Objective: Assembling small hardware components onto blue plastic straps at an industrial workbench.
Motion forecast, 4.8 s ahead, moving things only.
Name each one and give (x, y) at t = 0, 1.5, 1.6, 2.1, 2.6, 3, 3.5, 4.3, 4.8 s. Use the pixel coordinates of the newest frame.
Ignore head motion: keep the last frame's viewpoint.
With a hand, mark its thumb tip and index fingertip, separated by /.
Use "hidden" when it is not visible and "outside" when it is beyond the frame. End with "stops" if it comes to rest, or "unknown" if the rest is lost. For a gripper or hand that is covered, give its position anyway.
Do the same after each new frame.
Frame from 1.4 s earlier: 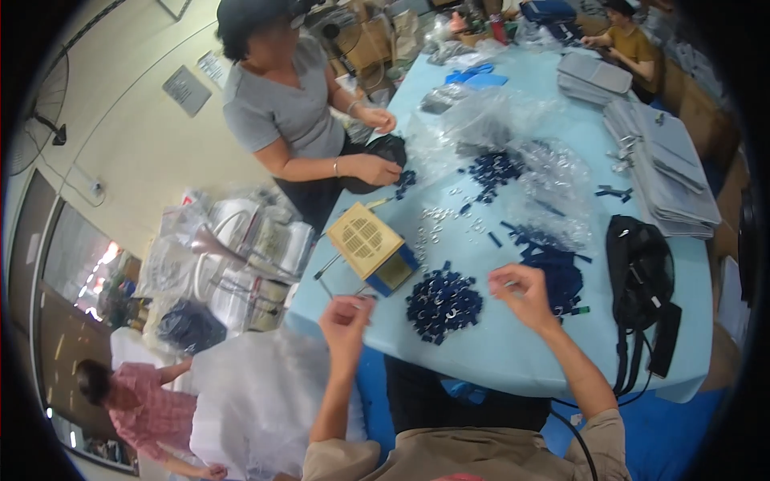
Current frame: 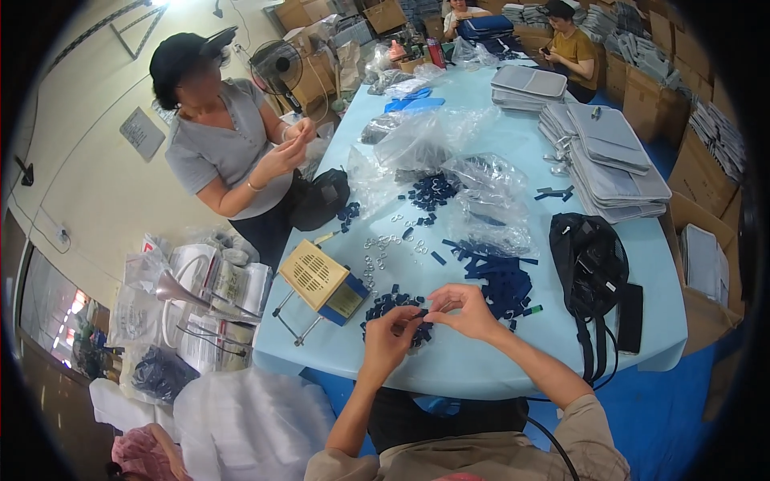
short navy blue strap: hidden (442, 285) (441, 286) (432, 289) (426, 301) (424, 305) (432, 311) (421, 311) (419, 313)
small metal ring: hidden (430, 287) (430, 289) (423, 290) (429, 301) (429, 307) hidden hidden hidden
left hand: (417, 319)/(416, 311) (430, 294)/(429, 282) (430, 295)/(429, 284) (416, 294)/(424, 287) (420, 305)/(431, 299) (409, 303)/(430, 302) (425, 312)/(433, 306) (414, 311)/(414, 308) (415, 319)/(413, 311)
right hand: (428, 315)/(431, 306) (453, 278)/(448, 270) (452, 280)/(446, 273) (443, 297)/(440, 289) (445, 306)/(441, 304) (446, 312)/(441, 310) (444, 314)/(440, 315) (427, 320)/(424, 309) (427, 321)/(427, 314)

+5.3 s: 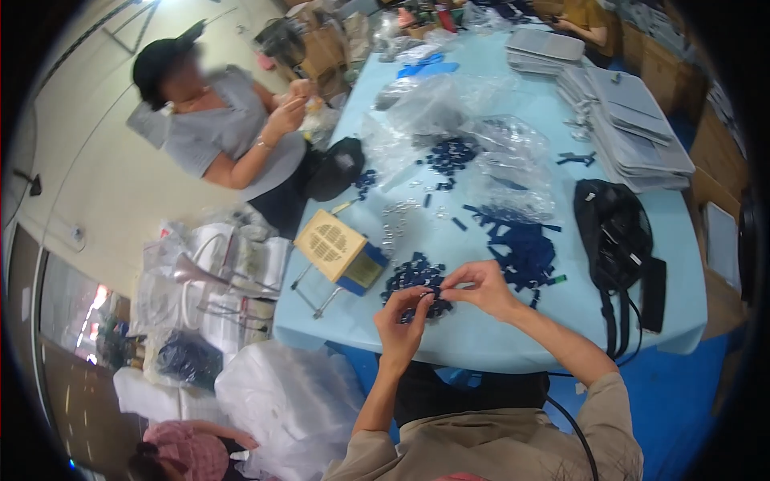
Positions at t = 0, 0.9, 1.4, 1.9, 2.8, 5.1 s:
short navy blue strap: (436, 292) (306, 297) (307, 297) (308, 296) (433, 308) hidden
left hand: (426, 299)/(419, 289) (302, 297)/(296, 296) (304, 297)/(296, 295) (306, 299)/(296, 297) (427, 307)/(416, 305) (439, 213)/(437, 211)
right hand: (449, 297)/(449, 289) (454, 282)/(458, 282) (454, 284)/(457, 283) (453, 285)/(457, 285) (440, 313)/(435, 301) (504, 241)/(500, 237)

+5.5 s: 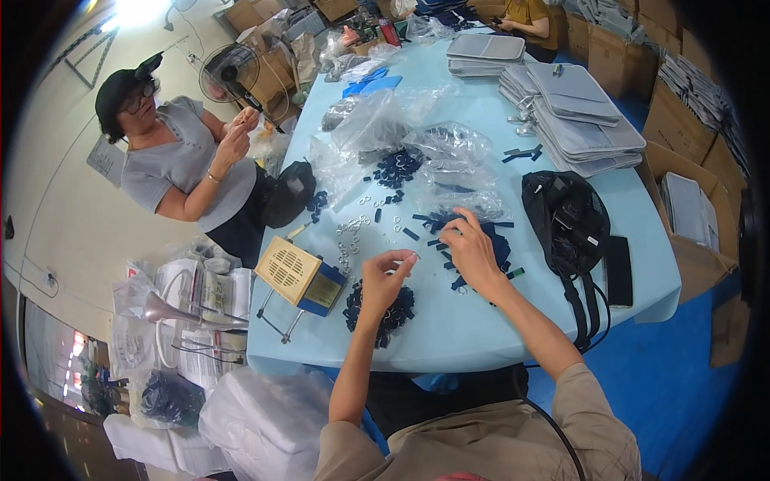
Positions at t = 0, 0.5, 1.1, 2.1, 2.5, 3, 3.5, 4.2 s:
short navy blue strap: (442, 245) (407, 273) (404, 284) (403, 289) (399, 294) (399, 292) (394, 292) (267, 334)
small metal ring: (416, 256) (400, 277) (396, 287) hidden hidden hidden hidden hidden
left hand: (414, 258)/(413, 257) (400, 279)/(401, 277) (392, 290)/(398, 285) (402, 294)/(398, 289) (401, 301)/(395, 295) (400, 298)/(393, 293) (393, 297)/(387, 294) (267, 336)/(258, 334)
right hand: (454, 242)/(447, 239) (421, 274)/(412, 267) (414, 288)/(405, 280) (412, 292)/(406, 282) (409, 297)/(402, 289) (409, 292)/(401, 287) (404, 293)/(402, 288) (407, 296)/(408, 295)

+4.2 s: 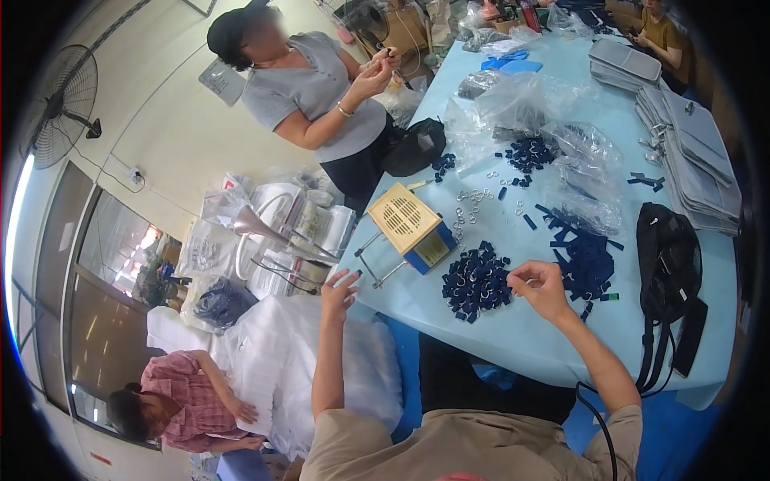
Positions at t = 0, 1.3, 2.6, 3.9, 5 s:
short navy blue strap: (356, 273) (351, 265) (497, 288) hidden hidden
short navy blue strap: hidden hidden hidden (550, 230) (536, 238)
left hand: (357, 275)/(347, 271) (353, 271)/(341, 266) (491, 295)/(482, 278) (515, 212)/(517, 204) (523, 239)/(525, 236)
right hand: (510, 280)/(511, 280) (511, 282)/(511, 281) (503, 293)/(502, 277) (561, 238)/(559, 232) (545, 241)/(541, 234)

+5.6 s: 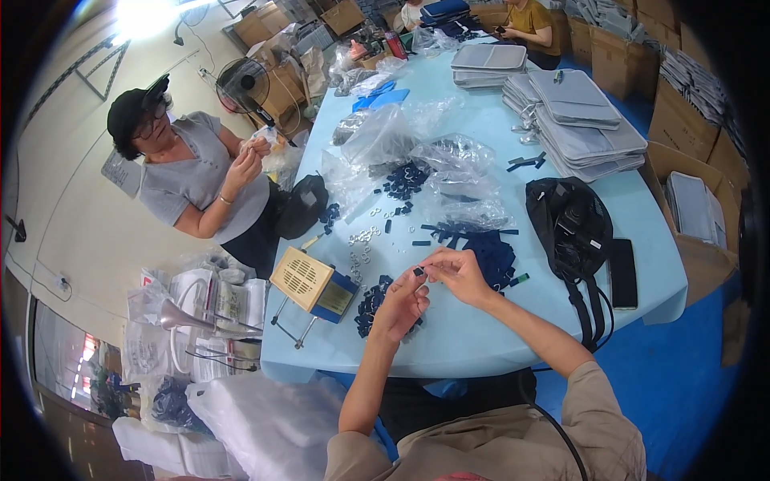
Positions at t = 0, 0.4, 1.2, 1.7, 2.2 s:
short navy blue strap: (419, 271) (418, 280) (413, 286) (415, 289) (391, 328)
left hand: (413, 276)/(419, 268) (418, 284)/(416, 280) (412, 291)/(408, 287) (418, 294)/(414, 291) (391, 333)/(385, 327)
right hand: (428, 269)/(420, 266) (426, 281)/(421, 275) (420, 292)/(416, 286) (425, 289)/(420, 285) (422, 312)/(420, 310)

